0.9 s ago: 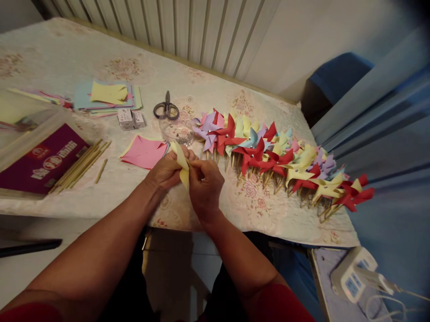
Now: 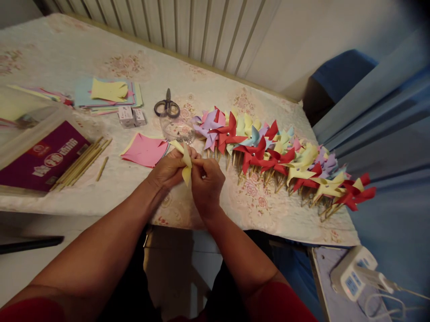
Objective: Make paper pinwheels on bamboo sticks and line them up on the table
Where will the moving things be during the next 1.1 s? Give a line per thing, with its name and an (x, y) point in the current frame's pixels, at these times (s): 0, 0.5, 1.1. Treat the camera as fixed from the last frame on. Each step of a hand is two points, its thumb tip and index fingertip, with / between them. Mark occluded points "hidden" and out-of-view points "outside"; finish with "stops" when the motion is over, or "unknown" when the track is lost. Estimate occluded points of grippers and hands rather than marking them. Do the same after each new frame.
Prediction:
yellow paper pinwheel on a bamboo stick: (186, 160) (188, 150) (199, 146)
left hand: (194, 159)/(184, 158) (191, 152)/(187, 146) (177, 135)/(194, 147)
right hand: (196, 162)/(191, 166) (199, 165)/(194, 163) (201, 161)/(200, 162)

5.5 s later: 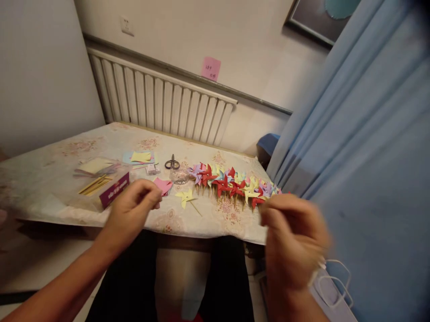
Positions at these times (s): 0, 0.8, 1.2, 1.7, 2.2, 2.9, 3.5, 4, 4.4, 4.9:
yellow paper pinwheel on a bamboo stick: (186, 197) (186, 197) (186, 197) (189, 204) (192, 208) (191, 211) stops

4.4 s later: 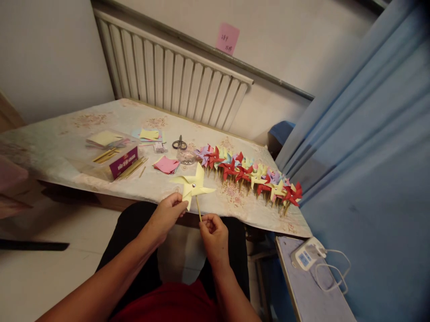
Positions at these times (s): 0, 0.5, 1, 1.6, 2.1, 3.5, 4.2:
yellow paper pinwheel on a bamboo stick: (194, 187) (195, 186) (196, 186) (197, 186) (195, 187) (203, 198) (203, 199)
left hand: (190, 203)/(182, 208) (196, 202)/(189, 208) (198, 204)/(195, 209) (198, 204)/(190, 211) (199, 208)/(195, 215) (202, 223)/(201, 224) (202, 223)/(201, 224)
right hand: (201, 223)/(200, 221) (199, 222)/(198, 222) (198, 222)/(197, 223) (194, 224)/(194, 223) (191, 223)/(192, 224) (209, 208)/(209, 204) (209, 204)/(207, 204)

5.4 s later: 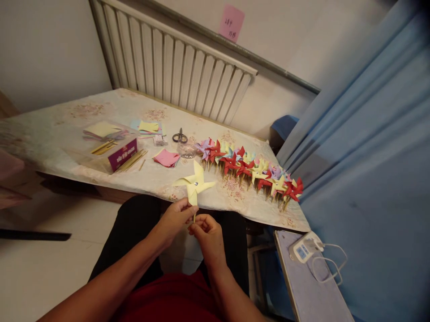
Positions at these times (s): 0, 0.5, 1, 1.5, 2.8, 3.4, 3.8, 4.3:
yellow paper pinwheel on a bamboo stick: (196, 184) (196, 187) (185, 200) (184, 202) (189, 205) (189, 207) (191, 207) (190, 194)
left hand: (200, 207)/(194, 214) (183, 199)/(186, 195) (182, 194)/(185, 193) (186, 201)/(186, 200) (195, 205)/(194, 203) (197, 206)/(196, 205) (197, 206)/(195, 207) (193, 192)/(189, 191)
right hand: (191, 225)/(191, 223) (209, 216)/(207, 215) (218, 209)/(214, 211) (218, 207)/(213, 210) (194, 216)/(193, 214) (194, 215)/(192, 218) (195, 214)/(193, 220) (215, 209)/(216, 205)

